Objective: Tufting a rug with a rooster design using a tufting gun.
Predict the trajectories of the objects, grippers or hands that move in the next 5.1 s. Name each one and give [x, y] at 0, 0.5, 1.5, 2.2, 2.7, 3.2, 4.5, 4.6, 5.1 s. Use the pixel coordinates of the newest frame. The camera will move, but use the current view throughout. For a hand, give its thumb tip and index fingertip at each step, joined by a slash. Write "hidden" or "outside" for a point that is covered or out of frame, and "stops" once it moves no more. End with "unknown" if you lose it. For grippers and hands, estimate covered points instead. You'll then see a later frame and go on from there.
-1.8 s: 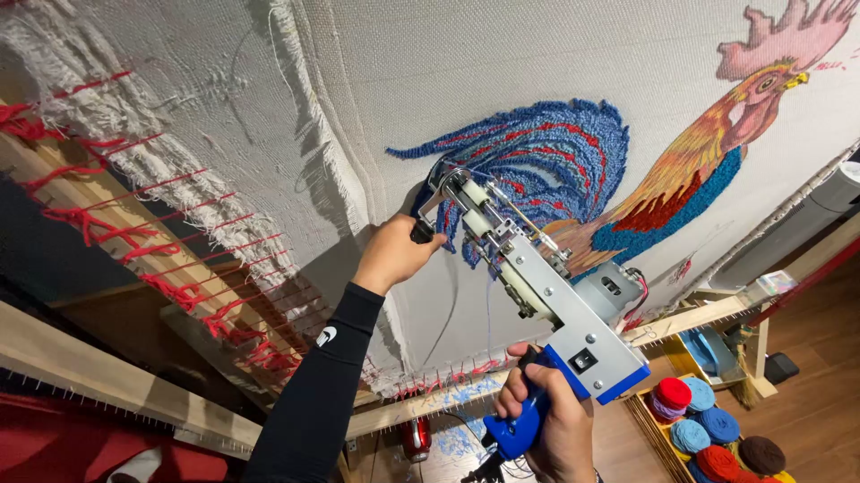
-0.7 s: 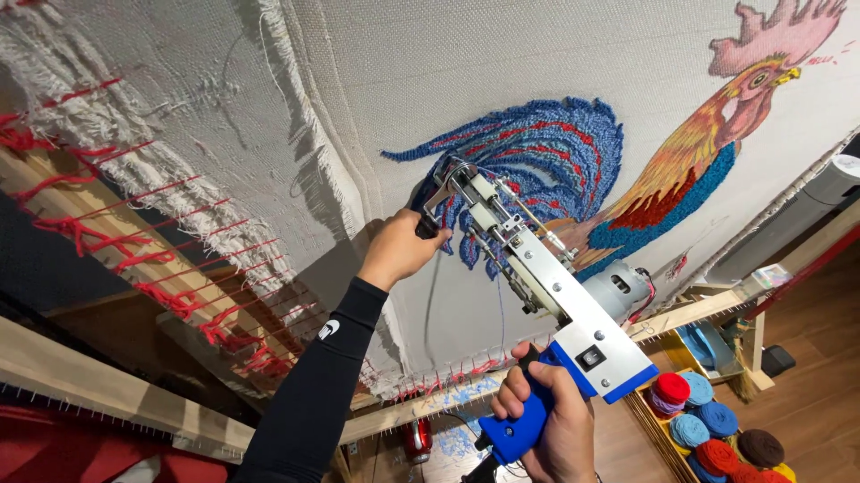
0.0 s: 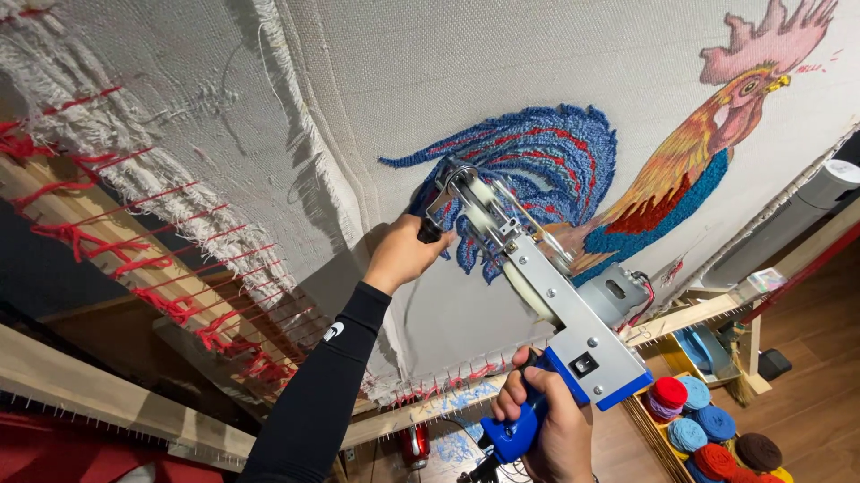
silver and blue tufting gun: [547, 293] [556, 281] [649, 315] [611, 312] [603, 306] [544, 291] [558, 291] [565, 289] [625, 311]
strand of blue yarn: hidden hidden [537, 330] [501, 334] [497, 330] [502, 318] hidden hidden [526, 320]
left hand: [453, 235]/[428, 241] [451, 232]/[428, 235] [540, 262]/[542, 267] [505, 275]/[514, 282] [496, 275]/[502, 280] [464, 249]/[465, 255] [457, 242]/[466, 237] [472, 243]/[474, 229] [526, 265]/[520, 262]
right hand: [533, 372]/[518, 358] [544, 361]/[526, 353] [660, 409]/[649, 432] [624, 399]/[584, 366] [613, 391]/[575, 361] [534, 368]/[511, 345] [550, 368]/[523, 343] [563, 371]/[532, 344] [632, 402]/[593, 366]

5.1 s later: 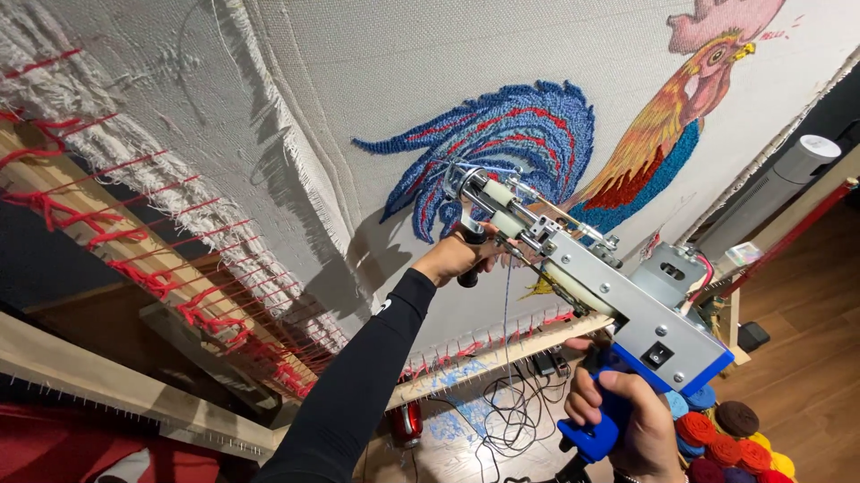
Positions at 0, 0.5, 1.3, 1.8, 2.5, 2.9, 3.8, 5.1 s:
silver and blue tufting gun: [602, 288] [612, 288] [631, 293] [636, 294] [638, 306] [638, 318] [633, 314] [665, 312]
strand of blue yarn: [507, 302] [504, 307] [525, 325] stops
left hand: [505, 247]/[500, 244] [506, 244]/[507, 237] [408, 181]/[422, 177] [418, 171]/[421, 173] [421, 201]/[422, 151] [409, 186]/[414, 143] [483, 302]/[483, 245] [535, 286]/[535, 286]
right hand: [609, 377]/[572, 344] [622, 380]/[580, 344] [635, 386]/[614, 389] [640, 383]/[610, 340] [640, 402]/[608, 354] [643, 416]/[621, 387] [649, 412]/[623, 385] [708, 403]/[670, 356]

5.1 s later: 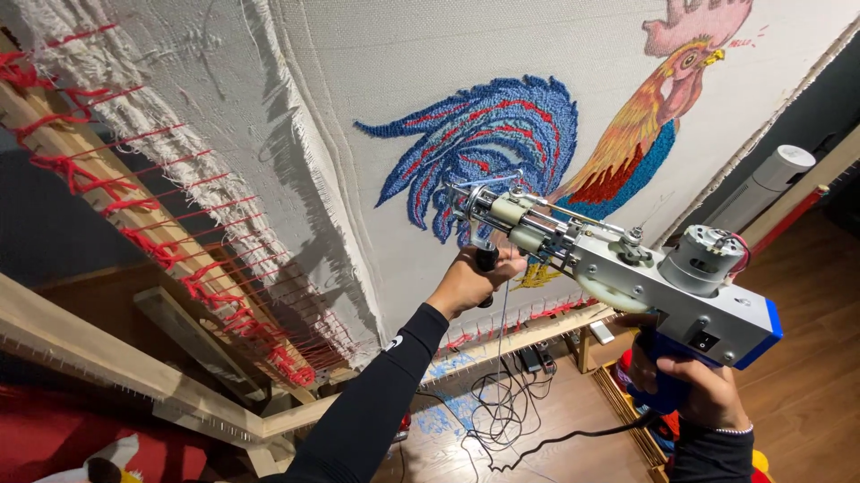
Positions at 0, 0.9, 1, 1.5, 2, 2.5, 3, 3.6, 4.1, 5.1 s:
silver and blue tufting gun: [632, 284] [532, 271] [454, 261] [409, 277] [437, 300] [444, 289] [521, 265] [578, 274] [572, 276] [559, 271]
strand of blue yarn: [504, 315] [503, 333] [568, 391] [632, 333] [572, 331] [505, 328] [431, 325] [463, 293] stops
left hand: [518, 264]/[519, 266] [445, 265]/[437, 277] [386, 268]/[378, 285] [349, 282]/[342, 297] [369, 296]/[360, 314] [373, 279]/[368, 296] [432, 251]/[435, 258] [484, 242]/[480, 249] [480, 247]/[474, 259] [475, 240]/[468, 252]
right hand: [666, 362]/[636, 325] [535, 380]/[541, 385] [602, 420]/[614, 429] [784, 264]/[785, 263] unknown

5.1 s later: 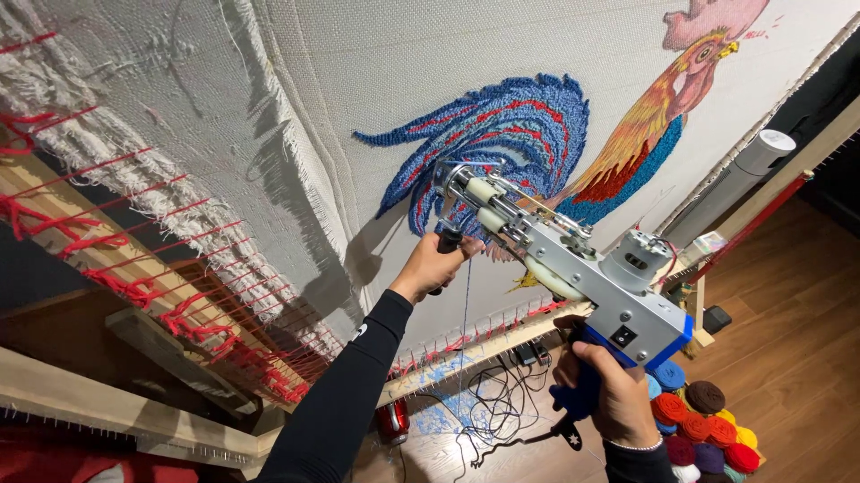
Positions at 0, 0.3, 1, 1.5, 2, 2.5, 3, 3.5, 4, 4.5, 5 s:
silver and blue tufting gun: [575, 276] [546, 267] [532, 262] [533, 257] [540, 256] [535, 257] [568, 261] [626, 278] [605, 280] [586, 276] [549, 263]
strand of blue yarn: [466, 302] [463, 297] [462, 287] [464, 287] [480, 293] [472, 297] [463, 302] [497, 312] [482, 310] [468, 308] [460, 298]
left hand: [479, 244]/[472, 257] [464, 225]/[463, 230] [442, 219]/[435, 227] [443, 218]/[433, 226] [446, 218]/[436, 227] [445, 216]/[446, 223] [479, 230]/[473, 215] [516, 242]/[516, 243] [494, 254]/[493, 263] [479, 258]/[481, 262] [467, 231]/[466, 237]
right hand: [580, 346]/[574, 346] [547, 332]/[540, 324] [521, 327]/[511, 322] [521, 325]/[507, 318] [524, 326]/[509, 319] [523, 327]/[512, 319] [569, 338]/[545, 318] [631, 357]/[599, 333] [610, 357]/[580, 334] [595, 353]/[566, 331] [553, 336]/[531, 315]

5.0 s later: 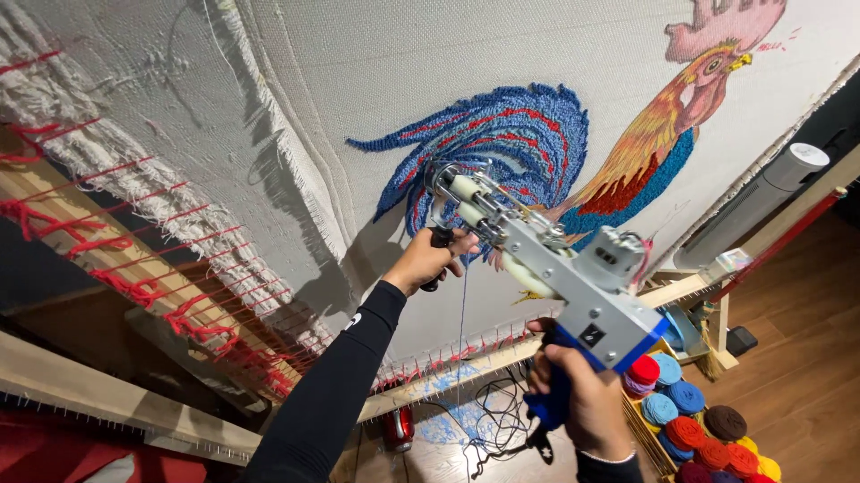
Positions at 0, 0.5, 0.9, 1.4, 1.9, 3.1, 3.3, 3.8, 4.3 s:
silver and blue tufting gun: [554, 274] [537, 272] [542, 269] [541, 266] [515, 268] [619, 286] [629, 290] [606, 286] [597, 283]
strand of blue yarn: [464, 306] [469, 296] [470, 296] [467, 304] [464, 313] [498, 307] [501, 308] [486, 304] [473, 304]
left hand: [472, 239]/[473, 245] [452, 227]/[454, 226] [447, 226]/[454, 224] [456, 220]/[459, 216] [459, 221]/[444, 251] [512, 235]/[516, 234] [518, 239]/[519, 241] [501, 250]/[503, 250] [494, 257]/[491, 268]
right hand: [553, 349]/[532, 327] [525, 343]/[513, 333] [529, 341]/[511, 329] [530, 337]/[514, 325] [510, 354]/[512, 333] [630, 367]/[610, 361] [634, 369]/[611, 356] [613, 366]/[589, 357] [604, 362]/[574, 341]

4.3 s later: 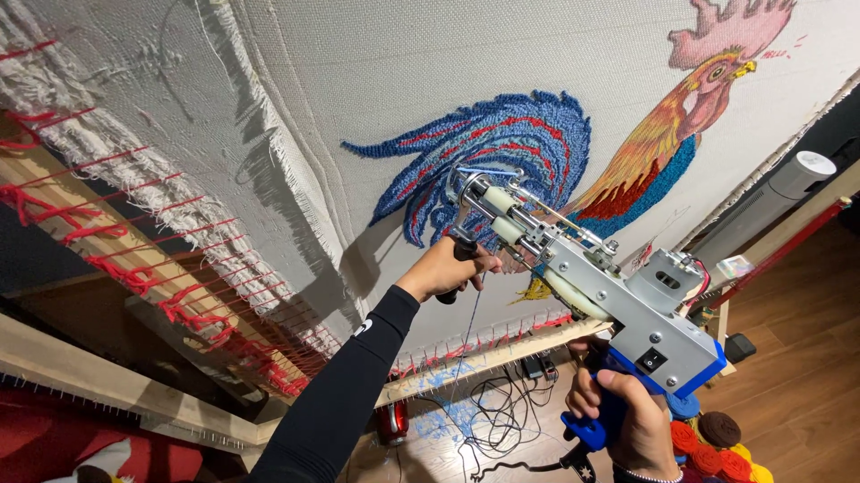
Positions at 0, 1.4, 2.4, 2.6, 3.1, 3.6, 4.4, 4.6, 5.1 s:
silver and blue tufting gun: [601, 293] [548, 265] [615, 298] [607, 295] [588, 281] [550, 270] [557, 263] [562, 264] [628, 279]
strand of blue yarn: [474, 309] hidden [491, 313] [486, 314] [476, 303] [469, 297] [479, 294] [485, 297] [500, 305]
left hand: [497, 263]/[494, 273] [467, 218]/[470, 217] [515, 254]/[513, 263] [507, 254]/[507, 260] [494, 239]/[494, 245] [471, 221]/[477, 218] [480, 213]/[481, 215] [483, 212]/[486, 205] [522, 230]/[522, 247]
right hand: [605, 373]/[575, 350] [535, 338]/[519, 328] [618, 384]/[591, 376] [610, 384]/[577, 358] [585, 367]/[556, 332] [536, 347]/[520, 334] [547, 339]/[532, 327] [552, 341]/[536, 325] [631, 367]/[623, 388]

